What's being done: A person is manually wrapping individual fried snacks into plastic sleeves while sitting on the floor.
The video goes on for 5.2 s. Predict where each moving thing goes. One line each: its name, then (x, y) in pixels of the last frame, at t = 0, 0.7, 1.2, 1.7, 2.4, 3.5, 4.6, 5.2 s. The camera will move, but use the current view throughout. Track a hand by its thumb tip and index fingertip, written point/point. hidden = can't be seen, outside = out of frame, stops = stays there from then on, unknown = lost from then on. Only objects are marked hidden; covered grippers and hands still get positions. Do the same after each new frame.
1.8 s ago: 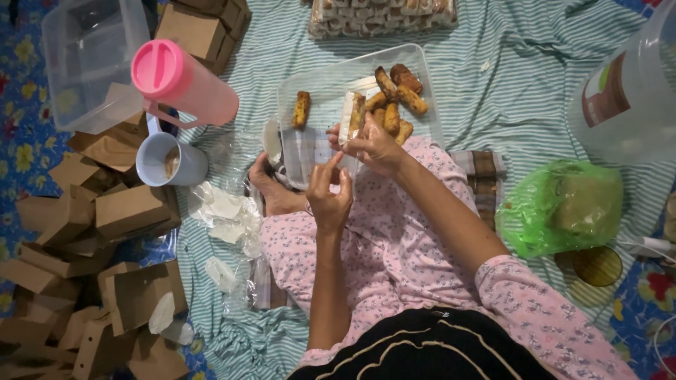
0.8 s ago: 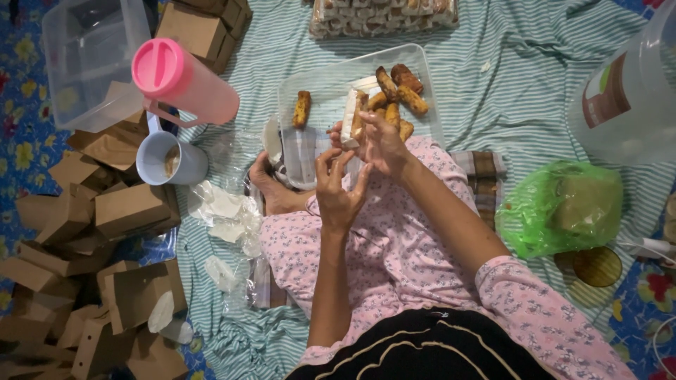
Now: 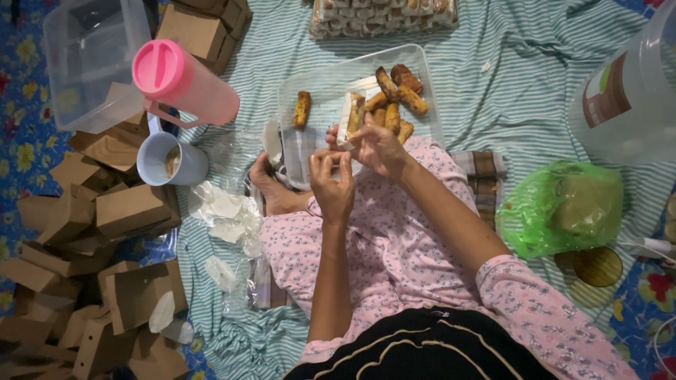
fried snack in a clear sleeve with white liner: (352, 119) (350, 126) (351, 126) (351, 132) (345, 133) (333, 140) (326, 143) (311, 143)
left hand: (347, 154)/(346, 158) (351, 156)/(347, 161) (350, 156)/(342, 154) (352, 166)/(350, 163) (342, 163)/(343, 163) (332, 163)/(324, 153) (319, 161)/(301, 150) (309, 162)/(292, 155)
right hand: (357, 129)/(348, 116) (360, 112)/(352, 121) (359, 115)/(353, 120) (355, 121)/(349, 120) (348, 123)/(340, 132) (334, 149)/(326, 148) (334, 131)/(319, 148) (334, 158)/(332, 148)

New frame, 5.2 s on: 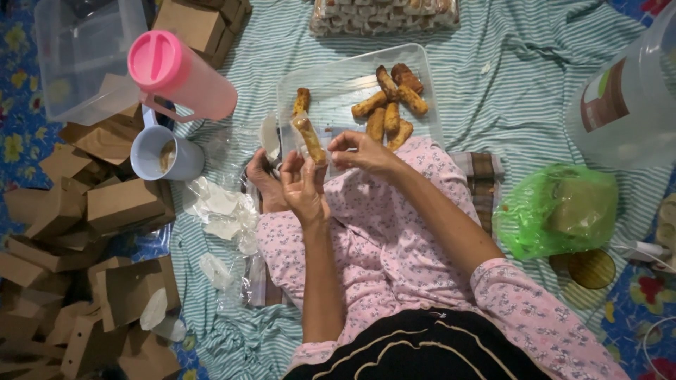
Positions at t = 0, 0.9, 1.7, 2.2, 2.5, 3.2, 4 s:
fried snack in a clear sleeve with white liner: (309, 140) (334, 140) (337, 144) (345, 129) (345, 132) (343, 138) (338, 155)
left hand: (308, 160)/(290, 152) (324, 157)/(314, 150) (324, 160)/(315, 147) (349, 164)/(330, 156) (347, 164)/(332, 160) (348, 161)/(326, 154) (326, 165)/(327, 158)
right hand: (333, 156)/(331, 146) (336, 150)/(326, 136) (335, 148)/(334, 146) (346, 134)/(345, 131) (346, 137)/(344, 134) (344, 143)/(342, 140) (339, 161)/(337, 160)

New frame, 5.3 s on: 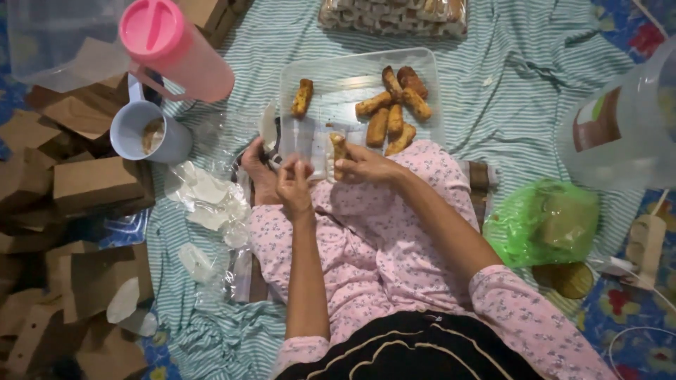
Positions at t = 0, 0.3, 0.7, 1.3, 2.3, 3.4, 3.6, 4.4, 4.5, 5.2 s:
fried snack in a clear sleeve with white liner: (336, 157) (337, 160) (329, 178) (327, 181) stops
left hand: (301, 163)/(295, 158) (307, 161)/(308, 150) (321, 162)/(321, 155) (318, 162)/(317, 164) (298, 159)/(307, 158) (290, 165)/(309, 166) (286, 165)/(311, 162) (284, 167)/(308, 165) (285, 167)/(308, 166) (298, 167)/(313, 161)
right hand: (338, 166)/(334, 162) (337, 168)/(333, 163) (331, 185)/(327, 184) (335, 190)/(332, 189) stops

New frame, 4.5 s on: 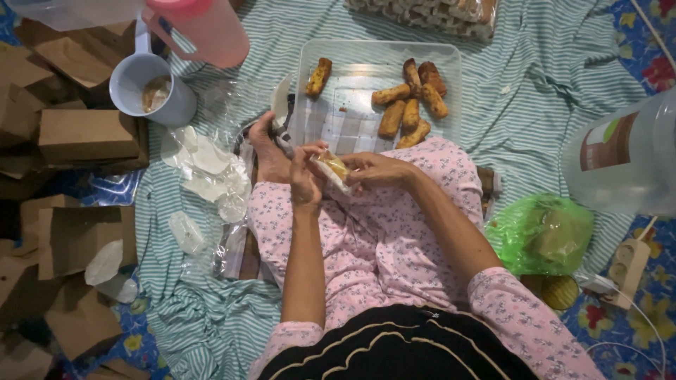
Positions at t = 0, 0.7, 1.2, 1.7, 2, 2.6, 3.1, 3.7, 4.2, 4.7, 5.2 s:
fried snack in a clear sleeve with white liner: (333, 170) (335, 172) (333, 166) (342, 147) (378, 121) (399, 110) (407, 120) (416, 141) (425, 143) (429, 136) (421, 122)
left hand: (294, 149)/(319, 152) (309, 152)/(324, 148) (306, 150)/(319, 144) (325, 130)/(332, 121) (364, 98)/(372, 92) (374, 91)/(394, 91) (380, 136)/(382, 140) (390, 176)/(384, 171) (402, 193)/(396, 187) (373, 159)/(376, 154) (367, 123)/(368, 121)
right hand: (346, 185)/(336, 178) (346, 184)/(340, 179) (345, 180)/(337, 176) (352, 160)/(345, 154) (382, 135)/(375, 124) (399, 121)/(395, 114) (405, 127)/(404, 124) (410, 152)/(411, 143) (419, 154)/(419, 143) (424, 146)/(426, 137) (417, 133)/(418, 122)

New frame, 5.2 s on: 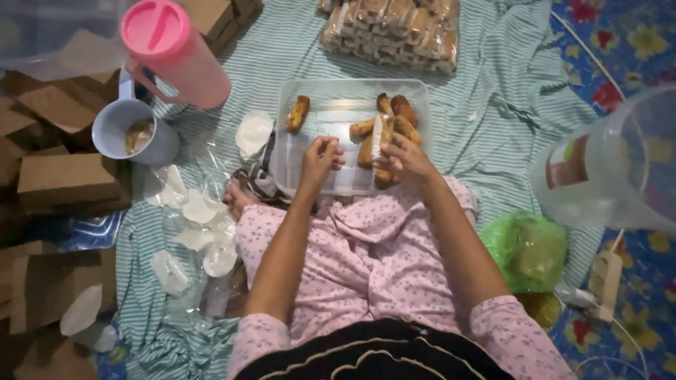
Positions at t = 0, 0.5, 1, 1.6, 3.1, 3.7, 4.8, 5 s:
fried snack in a clear sleeve with white liner: (382, 137) (361, 141) (356, 154) (352, 159) (354, 165) (352, 163) (371, 139) (371, 140)
left hand: (336, 143)/(337, 141) (343, 139)/(347, 133) (351, 147)/(341, 128) (349, 148)/(342, 138) (350, 151)/(347, 143) (344, 145)/(345, 141) (363, 165)/(359, 158) (362, 163)/(358, 158)
right hand: (380, 147)/(380, 137) (360, 152)/(363, 138) (356, 166)/(354, 149) (355, 171)/(353, 161) (356, 174)/(351, 165) (357, 174)/(352, 164) (374, 142)/(376, 141) (375, 144)/(376, 143)

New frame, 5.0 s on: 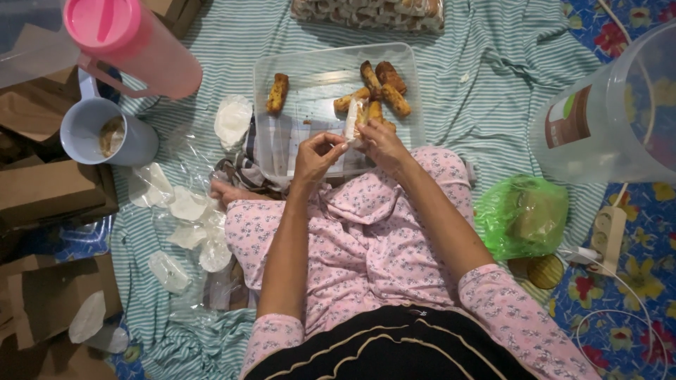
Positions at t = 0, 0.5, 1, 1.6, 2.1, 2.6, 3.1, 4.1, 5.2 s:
fried snack in a clear sleeve with white liner: (355, 120) (355, 119) (350, 127) (343, 138) (339, 145) (340, 143) (335, 147) stops
left hand: (347, 148)/(343, 141) (344, 142)/(343, 142) (341, 141)/(338, 143) (336, 138)/(331, 140) (330, 133)/(324, 139) (335, 138)/(326, 135) (322, 129)/(318, 133) (323, 133)/(319, 126) (320, 130)/(317, 126)
right hand: (360, 124)/(361, 122) (356, 129)/(358, 121) (349, 146)/(349, 125) (346, 158)/(342, 131) (347, 165)/(339, 140) (347, 164)/(339, 140) (343, 169)/(335, 147) stops

